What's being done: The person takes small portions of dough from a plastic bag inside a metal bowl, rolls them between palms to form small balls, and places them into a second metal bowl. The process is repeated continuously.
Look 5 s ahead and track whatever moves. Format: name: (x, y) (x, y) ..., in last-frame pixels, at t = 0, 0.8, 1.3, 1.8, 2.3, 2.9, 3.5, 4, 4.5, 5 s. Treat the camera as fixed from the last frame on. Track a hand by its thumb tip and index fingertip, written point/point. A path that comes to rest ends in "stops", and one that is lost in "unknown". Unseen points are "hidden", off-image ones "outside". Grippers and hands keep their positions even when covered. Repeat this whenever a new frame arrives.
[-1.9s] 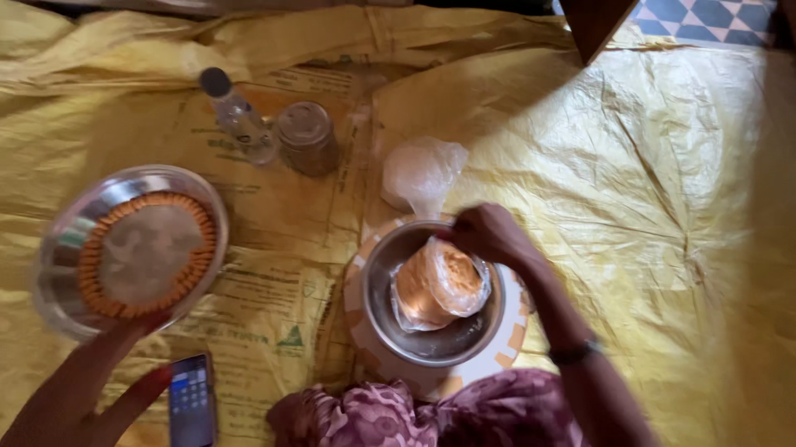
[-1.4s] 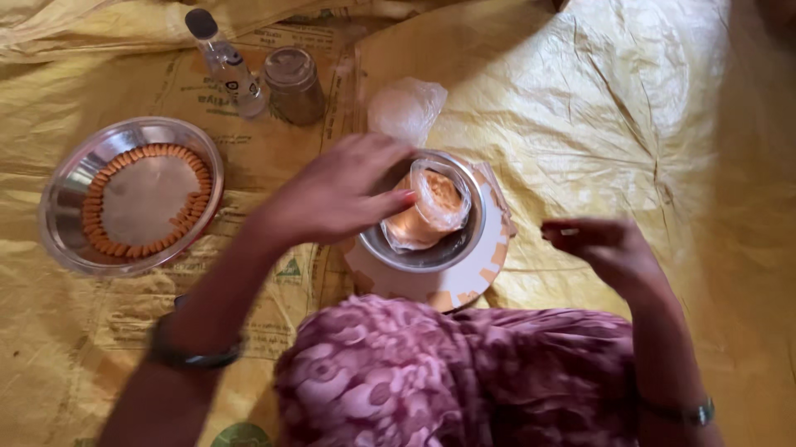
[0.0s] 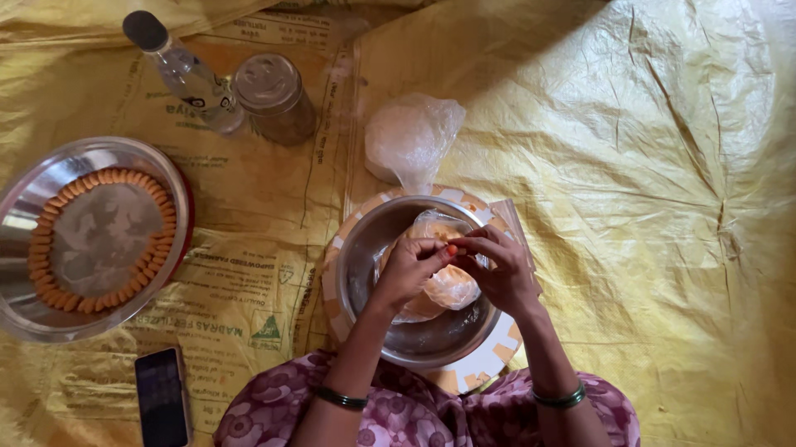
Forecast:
small orange dough piece: (453, 248) (457, 253) (474, 237) (467, 233) (460, 238) (438, 236) stops
left hand: (452, 252)/(458, 256) (450, 253)/(453, 258) (440, 260)/(448, 252) (444, 243)/(447, 238) (453, 241)/(454, 229) (438, 235)/(437, 225) (439, 240)/(443, 223) (441, 237)/(430, 218) (442, 238)/(425, 211) (438, 235)/(422, 209)
right hand: (452, 262)/(452, 241) (462, 252)/(460, 247) (479, 241)/(474, 228) (479, 236)/(470, 223) (472, 241)/(464, 233) (453, 246)/(449, 230) (460, 243)/(450, 236) (452, 248)/(451, 233) (458, 247)/(456, 230) (452, 249)/(449, 234)

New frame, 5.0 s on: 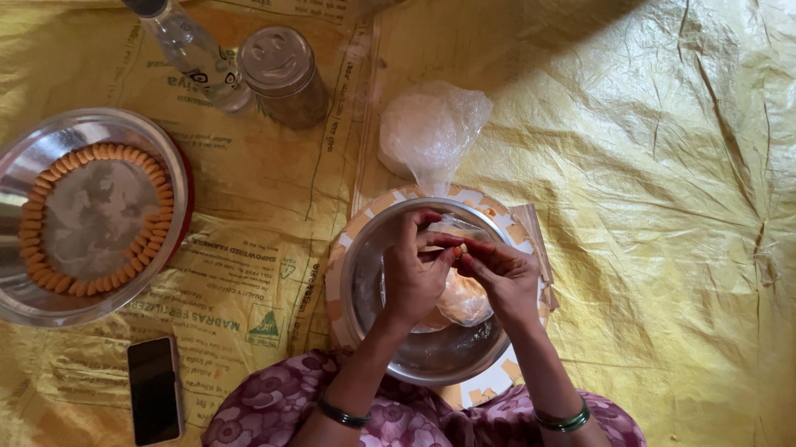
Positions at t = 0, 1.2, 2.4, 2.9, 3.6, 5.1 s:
left hand: (456, 246)/(442, 216) (460, 251)/(446, 215) (384, 219)/(432, 192) (368, 222)/(427, 186) (369, 220)/(431, 186) (368, 229)/(438, 189)
right hand: (469, 258)/(467, 240) (472, 261)/(470, 246) (424, 290)/(423, 261) (435, 303)/(424, 259) (436, 298)/(426, 258) (456, 320)/(445, 269)

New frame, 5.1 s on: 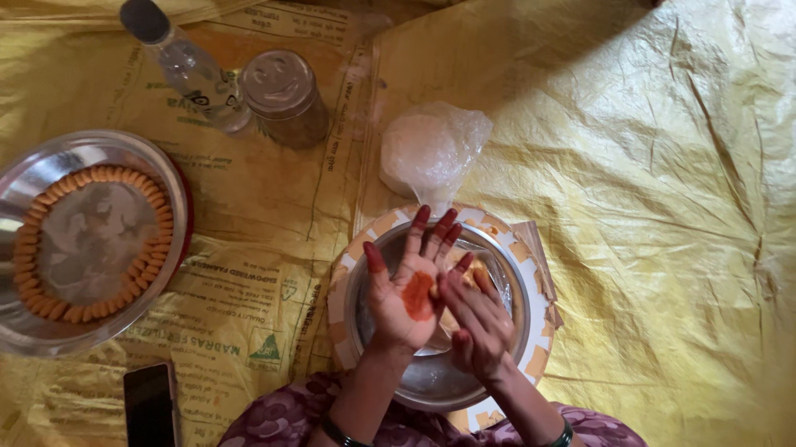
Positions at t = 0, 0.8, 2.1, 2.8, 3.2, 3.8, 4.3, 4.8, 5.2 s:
small orange dough piece: hidden hidden hidden (430, 290) (428, 290) (425, 291) (422, 292) (484, 261) (518, 245)
left hand: (363, 250)/(431, 208) (370, 245)/(437, 210) (371, 245)/(433, 209) (364, 248)/(431, 208) (366, 244)/(434, 208) (363, 242)/(433, 207) (369, 244)/(440, 209) (436, 245)/(420, 212) (392, 245)/(371, 226)
right hand: (452, 339)/(440, 287) (437, 342)/(419, 297) (437, 341)/(417, 298) (449, 345)/(432, 285) (447, 337)/(425, 289) (437, 329)/(422, 283) (430, 300)/(427, 269) (513, 261)/(525, 244) (524, 248)/(526, 239)

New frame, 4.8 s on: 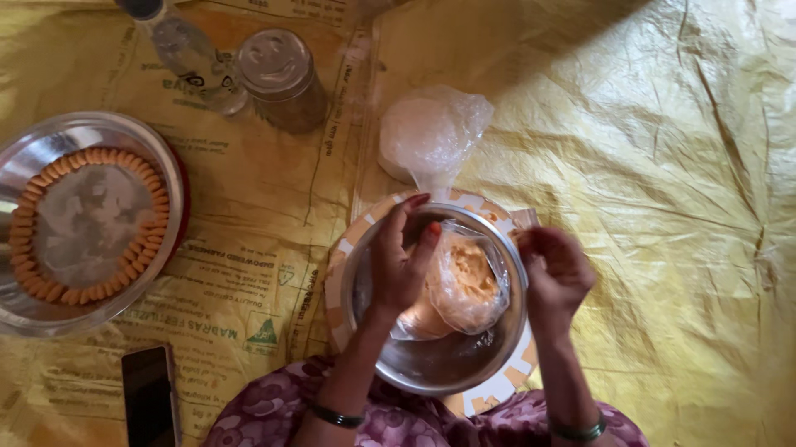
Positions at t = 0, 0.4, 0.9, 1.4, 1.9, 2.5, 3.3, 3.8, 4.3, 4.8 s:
plastic bag of orange dough: (449, 283) (447, 278) (432, 278) (438, 279) (430, 279) (424, 275) (429, 275) stops
small orange dough piece: (488, 247) (522, 232) (519, 220) (506, 219) hidden hidden hidden hidden hidden hidden
left hand: (441, 227)/(426, 194) (395, 228)/(374, 209) (389, 225)/(367, 202) (422, 235)/(400, 205) (432, 239)/(416, 207) (429, 272)/(441, 227) (433, 267)/(443, 228) (430, 261)/(445, 234) (454, 249)/(457, 227) (478, 247)/(480, 232)
right hand: (518, 246)/(530, 229) (528, 235)/(530, 226) (523, 229)/(525, 217) (511, 233)/(508, 224) (462, 248)/(454, 240) (444, 261)/(444, 237) (454, 256)/(451, 234) (461, 248)/(453, 238) (486, 243)/(486, 225) (485, 251)/(490, 235)

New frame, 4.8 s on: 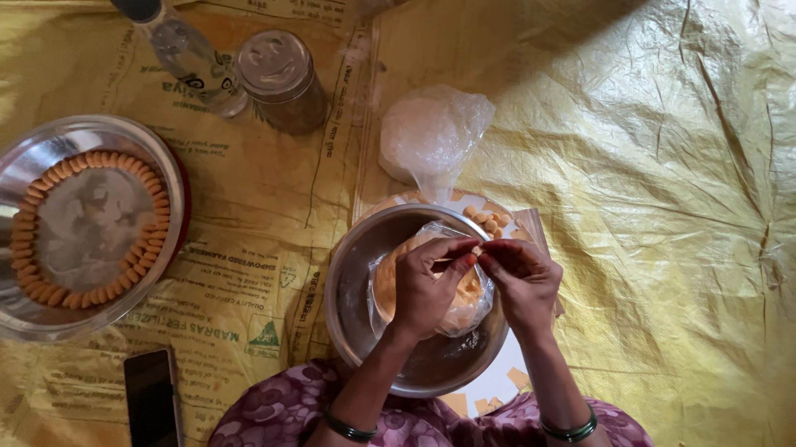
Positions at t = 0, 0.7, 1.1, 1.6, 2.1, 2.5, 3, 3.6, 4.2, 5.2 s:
small orange dough piece: (478, 251) (470, 254) (470, 265) (506, 242) (498, 245) (496, 246) (486, 251) (470, 251) (472, 251) (478, 257)
left hand: (475, 256)/(477, 240) (467, 258)/(465, 251) (466, 267)/(445, 246) (464, 268)/(469, 256) (456, 275)/(455, 278) (475, 285)/(460, 274) (482, 260)/(482, 239) (471, 252)/(471, 240) (473, 253)/(475, 237) (473, 259)/(474, 235)
right hand: (484, 259)/(488, 242) (471, 273)/(472, 248) (476, 272)/(477, 258) (506, 246)/(504, 230) (500, 243)/(495, 231) (500, 246)/(499, 235) (493, 252)/(491, 242) (483, 267)/(481, 247) (488, 267)/(483, 252) (488, 265)/(489, 248)

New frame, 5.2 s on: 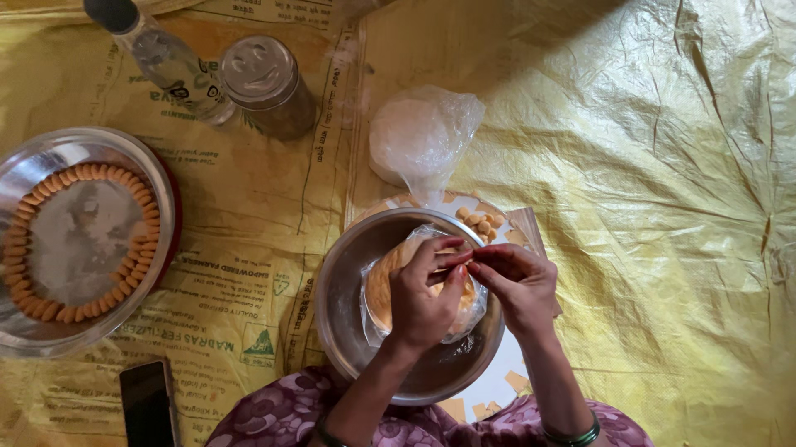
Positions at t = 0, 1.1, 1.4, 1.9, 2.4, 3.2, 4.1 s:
left hand: (461, 265)/(461, 241) (457, 266)/(444, 236) (454, 261)/(436, 229) (461, 269)/(447, 237) (425, 252)/(434, 214) (367, 245)/(426, 204) (345, 241)/(409, 198)
right hand: (479, 270)/(479, 252) (470, 272)/(470, 255) (472, 272)/(472, 254) (476, 267)/(475, 249) (463, 277)/(462, 254) (435, 316)/(422, 281) (430, 315)/(416, 279)

